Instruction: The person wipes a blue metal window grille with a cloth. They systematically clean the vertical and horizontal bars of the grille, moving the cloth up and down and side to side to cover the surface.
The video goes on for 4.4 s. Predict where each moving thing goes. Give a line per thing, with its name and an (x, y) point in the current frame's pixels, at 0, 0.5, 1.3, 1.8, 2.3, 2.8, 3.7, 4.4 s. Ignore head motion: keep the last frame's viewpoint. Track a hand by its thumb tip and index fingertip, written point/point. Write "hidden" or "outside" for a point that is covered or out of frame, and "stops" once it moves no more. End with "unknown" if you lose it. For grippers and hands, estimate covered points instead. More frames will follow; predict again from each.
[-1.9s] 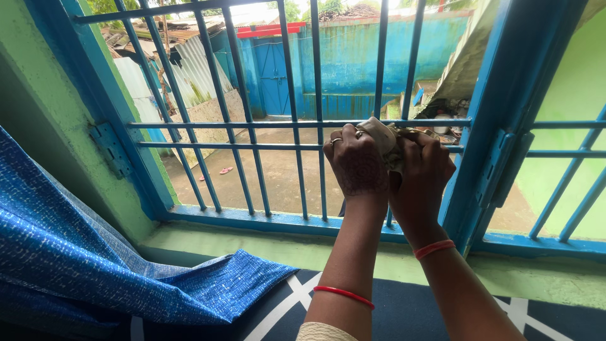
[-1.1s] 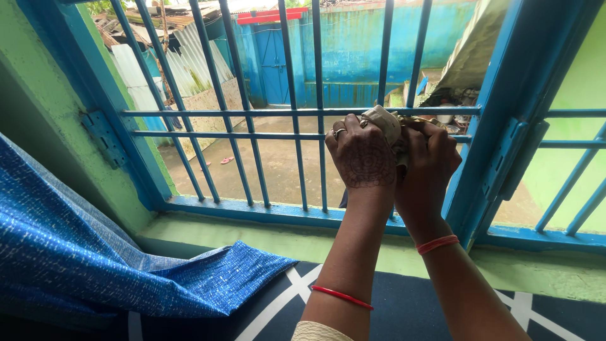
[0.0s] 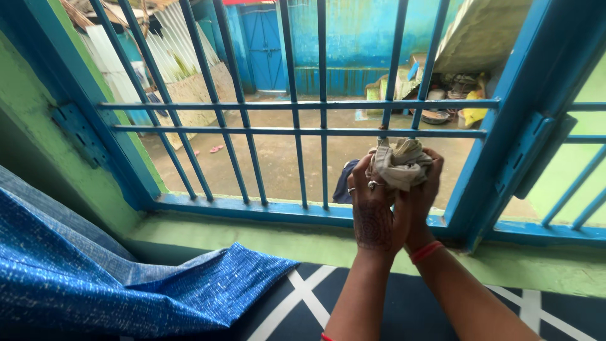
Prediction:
crumpled beige cloth: (400, 165) (407, 168) (403, 170) (399, 161) (396, 158) (404, 160) (398, 146) (413, 136)
left hand: (401, 190)/(390, 166) (390, 172)/(386, 157) (393, 182)/(376, 162) (383, 180)/(371, 155) (382, 175)/(369, 152) (389, 169)/(377, 151) (391, 149)/(376, 138) (411, 142)/(386, 125)
right hand: (405, 169)/(418, 154) (408, 172)/(412, 154) (410, 190)/(403, 153) (411, 176)/(406, 149) (407, 170)/(407, 142) (412, 166)/(409, 147) (404, 154)/(406, 127) (419, 146)/(413, 131)

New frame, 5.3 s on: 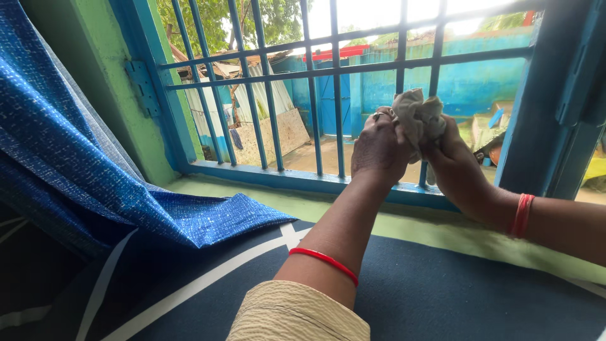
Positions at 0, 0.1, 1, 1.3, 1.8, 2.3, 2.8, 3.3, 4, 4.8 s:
crumpled beige cloth: (417, 121) (419, 124) (420, 89) (414, 119) (414, 119) (416, 99) (415, 132) (418, 92) (413, 128) (423, 99)
left hand: (402, 122)/(392, 116) (404, 128)/(392, 121) (407, 98)/(388, 96) (405, 131)/(385, 123) (409, 130)/(384, 123) (395, 112)/(386, 102) (411, 143)/(398, 136) (398, 103)/(389, 90) (400, 128)/(397, 129) (406, 103)/(399, 99)
right hand: (422, 136)/(420, 120) (424, 142)/(422, 126) (419, 97)/(414, 89) (420, 132)/(421, 116) (418, 121)/(417, 114) (421, 104)/(417, 85) (425, 139)/(425, 121) (424, 98)/(424, 86) (422, 136)/(422, 124) (424, 107)/(423, 96)

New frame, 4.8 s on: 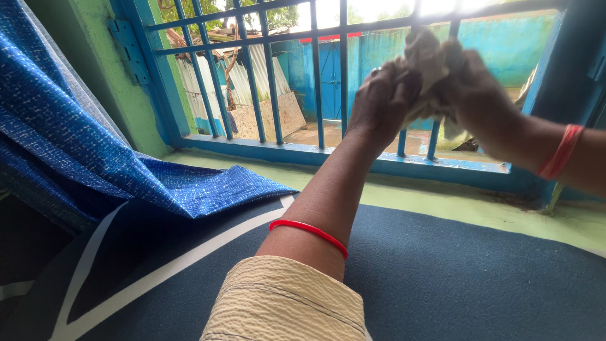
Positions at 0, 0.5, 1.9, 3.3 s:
crumpled beige cloth: (431, 72) (426, 68) (429, 56) (421, 103)
left hand: (413, 76)/(405, 74) (408, 75)/(400, 65) (431, 73)/(403, 44) (399, 108)/(397, 102)
right hand: (433, 79)/(431, 69) (428, 82)/(431, 60) (422, 68)/(421, 59) (420, 111)/(420, 100)

